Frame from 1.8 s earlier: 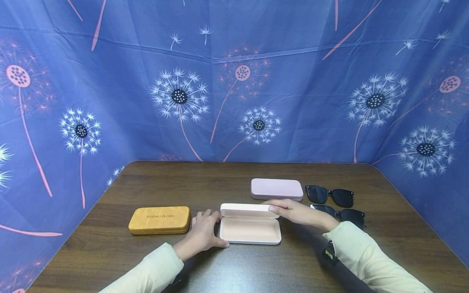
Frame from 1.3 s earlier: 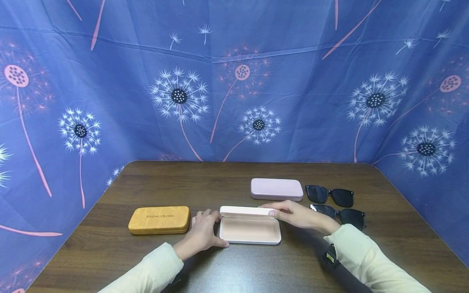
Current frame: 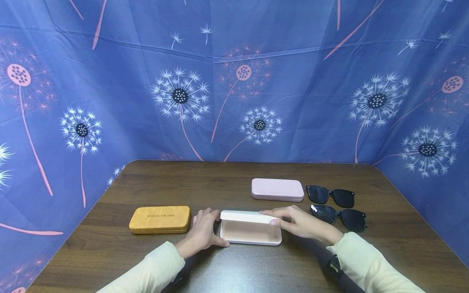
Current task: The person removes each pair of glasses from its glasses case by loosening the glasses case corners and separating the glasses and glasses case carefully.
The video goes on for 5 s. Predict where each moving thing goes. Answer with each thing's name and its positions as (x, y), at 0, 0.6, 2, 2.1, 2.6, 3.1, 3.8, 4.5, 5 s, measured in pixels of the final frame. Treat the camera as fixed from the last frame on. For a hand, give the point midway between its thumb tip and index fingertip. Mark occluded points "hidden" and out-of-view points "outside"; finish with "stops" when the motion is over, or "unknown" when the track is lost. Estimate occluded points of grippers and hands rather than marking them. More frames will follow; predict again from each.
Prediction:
white glasses case: (251, 227) (250, 227) (250, 227) (250, 228) (250, 228) (251, 228) (251, 228) (250, 227) (239, 214)
left hand: (229, 235) (229, 234) (229, 232) (229, 233) (229, 234) (230, 234) (231, 232) (232, 230) (221, 215)
right hand: (271, 221) (271, 222) (270, 230) (270, 230) (270, 233) (270, 237) (273, 231) (275, 230) (262, 216)

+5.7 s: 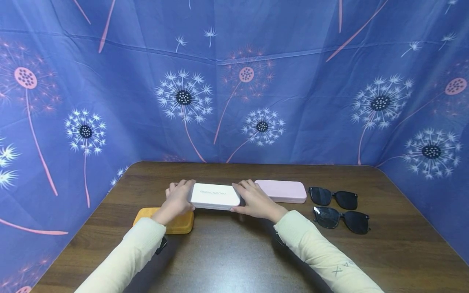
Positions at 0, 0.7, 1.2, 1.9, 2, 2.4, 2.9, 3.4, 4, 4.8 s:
white glasses case: (215, 196) (191, 189) (185, 194) stops
left hand: (197, 197) (173, 191) (164, 194) (163, 194) (162, 194) (167, 188) (188, 183) (214, 186) (238, 193) (261, 191)
right hand: (235, 198) (209, 190) (202, 194) (202, 195) (202, 195) (211, 192) (238, 187) (266, 187) (294, 191) (305, 192)

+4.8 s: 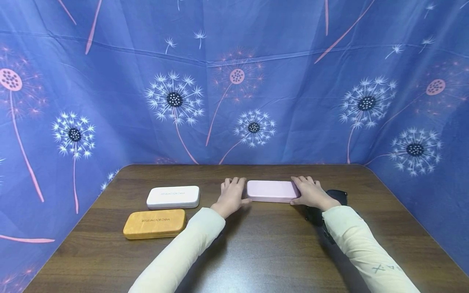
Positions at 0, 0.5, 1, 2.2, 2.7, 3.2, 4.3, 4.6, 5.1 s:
pink glasses case: (272, 190) (272, 190) (273, 191) (271, 192) (266, 198) (260, 208) (254, 223) stops
left hand: (253, 191) (257, 191) (258, 191) (254, 193) (248, 198) (242, 209) (235, 225) stops
right hand: (296, 191) (296, 192) (295, 193) (293, 194) (289, 201) (285, 212) (279, 228) stops

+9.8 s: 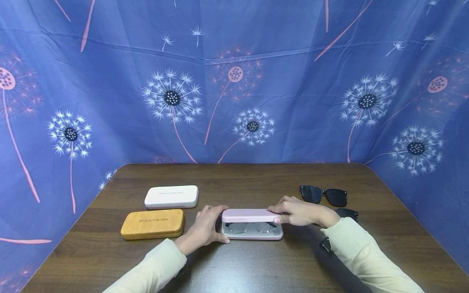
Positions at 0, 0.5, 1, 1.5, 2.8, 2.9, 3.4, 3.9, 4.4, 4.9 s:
right hand: (275, 217) (275, 215) (275, 208) (274, 202) (266, 204) (264, 208) (260, 220) (258, 223) stops

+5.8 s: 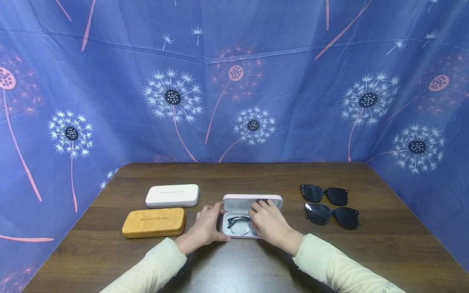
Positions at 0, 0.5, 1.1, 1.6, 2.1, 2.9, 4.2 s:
clear-lens eyeglasses: (251, 224) (252, 224) (254, 222) (259, 220) (274, 219) (305, 220) (331, 233)
right hand: (256, 221) (257, 222) (259, 221) (266, 220) (281, 219) (313, 219) (341, 232)

